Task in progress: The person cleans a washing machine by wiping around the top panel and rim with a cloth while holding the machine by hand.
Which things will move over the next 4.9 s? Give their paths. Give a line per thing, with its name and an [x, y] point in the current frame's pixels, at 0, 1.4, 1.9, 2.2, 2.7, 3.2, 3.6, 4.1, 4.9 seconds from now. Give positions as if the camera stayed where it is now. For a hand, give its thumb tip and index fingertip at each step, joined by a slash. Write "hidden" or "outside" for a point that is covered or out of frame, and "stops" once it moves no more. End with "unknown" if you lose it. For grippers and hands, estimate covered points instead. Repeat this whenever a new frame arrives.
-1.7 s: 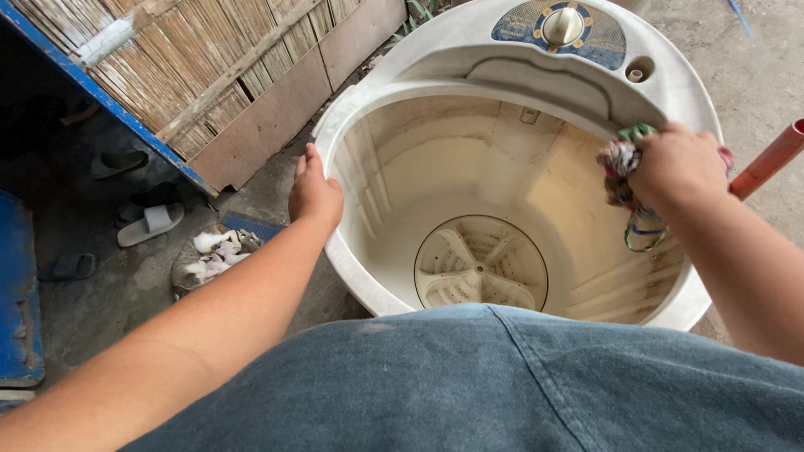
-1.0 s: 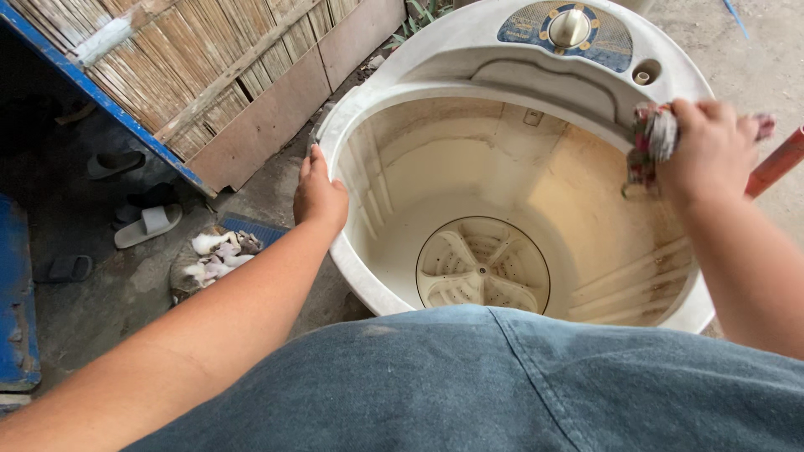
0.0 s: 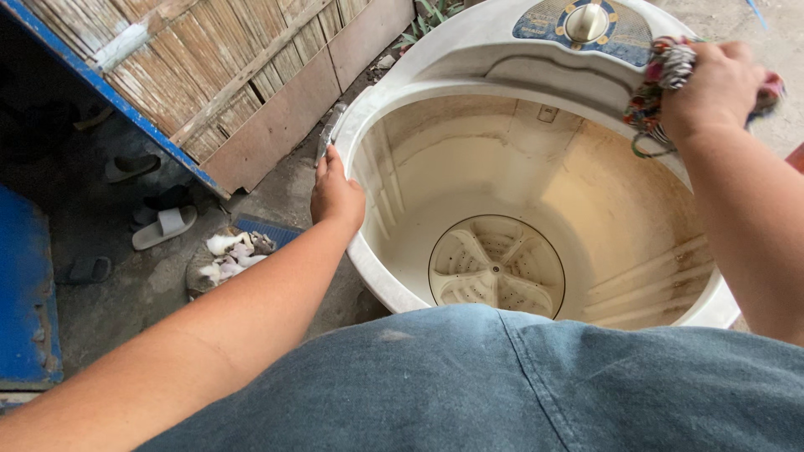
multicolored cloth: [668, 85] [686, 122] [642, 57] [652, 78] [671, 115] [619, 69] [657, 133] [656, 105] [530, 92]
round white washing machine: [538, 176] [509, 184] [490, 164] [495, 168] [503, 182] [504, 176] [503, 177] [500, 174] [497, 170]
left hand: [351, 182]/[327, 146] [362, 154]/[343, 106] [357, 149]/[340, 108] [360, 150]/[344, 109] stops
right hand: [676, 88]/[685, 63] [667, 108]/[682, 93] [637, 81]/[657, 58] unknown

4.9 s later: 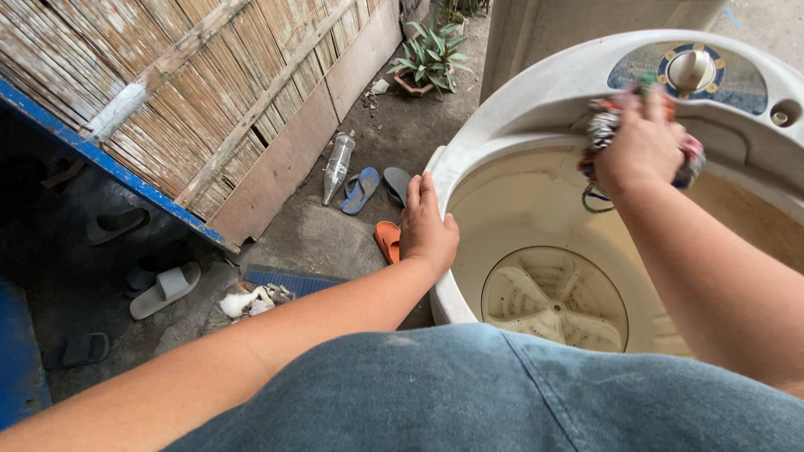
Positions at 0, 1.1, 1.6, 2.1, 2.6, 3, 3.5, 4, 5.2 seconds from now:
multicolored cloth: [624, 129] [518, 120] [595, 87] [579, 91] [507, 128] [621, 70] [519, 114] [509, 139] [617, 74]
right hand: [608, 156]/[645, 95] [524, 145]/[509, 110] [591, 93]/[595, 60] [582, 122]/[577, 83] [506, 155]/[490, 124] [607, 94]/[619, 56] [527, 136]/[514, 101] [511, 171]/[485, 139] [603, 88]/[604, 43]

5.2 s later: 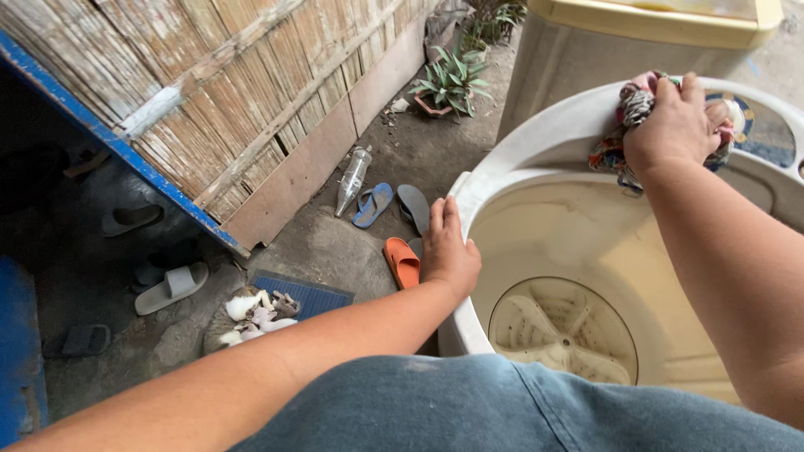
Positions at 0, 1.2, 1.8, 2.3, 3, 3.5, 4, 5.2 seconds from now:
multicolored cloth: [643, 116] [602, 84] [588, 95] [535, 158] [534, 151] [569, 129] [648, 111] [641, 113]
right hand: [628, 128]/[632, 85] [572, 98]/[589, 72] [563, 130]/[576, 92] [525, 181]/[517, 145] [519, 171]/[510, 141] [546, 170]/[540, 126] [602, 140]/[612, 97] [591, 144]/[603, 97]

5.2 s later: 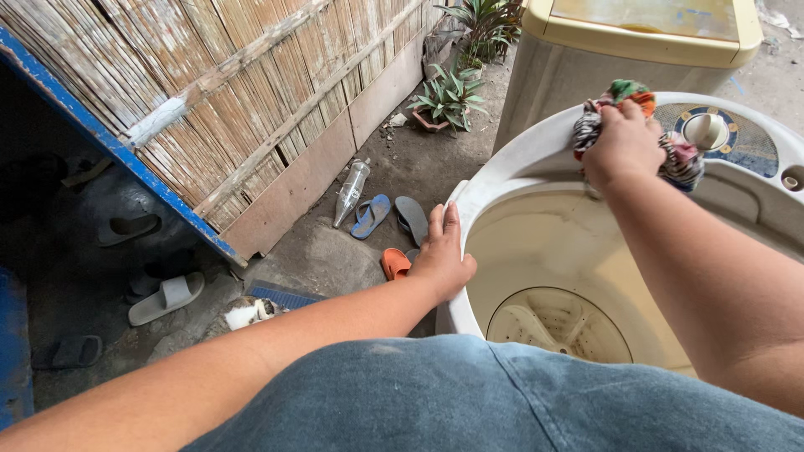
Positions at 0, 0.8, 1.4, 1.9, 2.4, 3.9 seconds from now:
multicolored cloth: [626, 126] [577, 127] [617, 117] [546, 126] [529, 160] [494, 185]
round white washing machine: [648, 270] [646, 267] [648, 271] [648, 273] [646, 268] [631, 264]
left hand: [467, 258]/[447, 201] [467, 258]/[445, 201] [468, 260]/[445, 202] [465, 262]/[444, 203] [464, 259]/[442, 201] [489, 282]/[434, 226]
right hand: [579, 155]/[589, 110] [548, 160]/[546, 124] [574, 144]/[580, 101] [540, 158]/[539, 126] [522, 194]/[504, 158] [496, 200]/[474, 172]

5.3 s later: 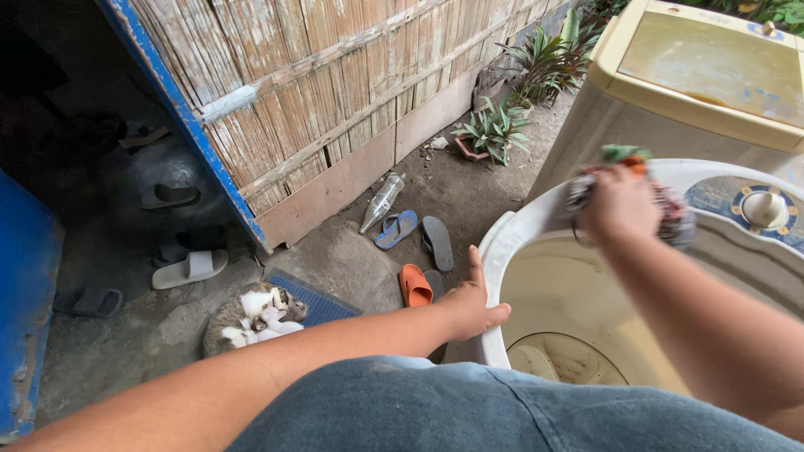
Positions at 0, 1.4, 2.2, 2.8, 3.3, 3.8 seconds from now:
multicolored cloth: [626, 186] [621, 190] [579, 191] [620, 188] [667, 169] [587, 171]
right hand: [598, 206]/[601, 179] [593, 214]/[595, 186] [562, 216]/[552, 188] [596, 206]/[593, 179] [627, 186]/[642, 167] [577, 196]/[584, 174]

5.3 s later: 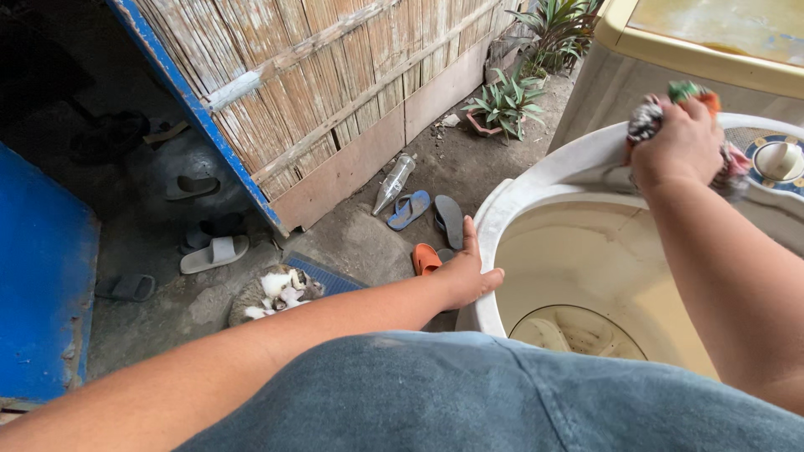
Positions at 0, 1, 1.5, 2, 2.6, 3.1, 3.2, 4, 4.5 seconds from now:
multicolored cloth: [681, 126] [577, 166] [577, 170] [612, 151] stops
right hand: [631, 149]/[646, 108] [566, 187]/[557, 157] [565, 191]/[555, 164] [590, 170]/[587, 146] [586, 179]/[581, 147] stops

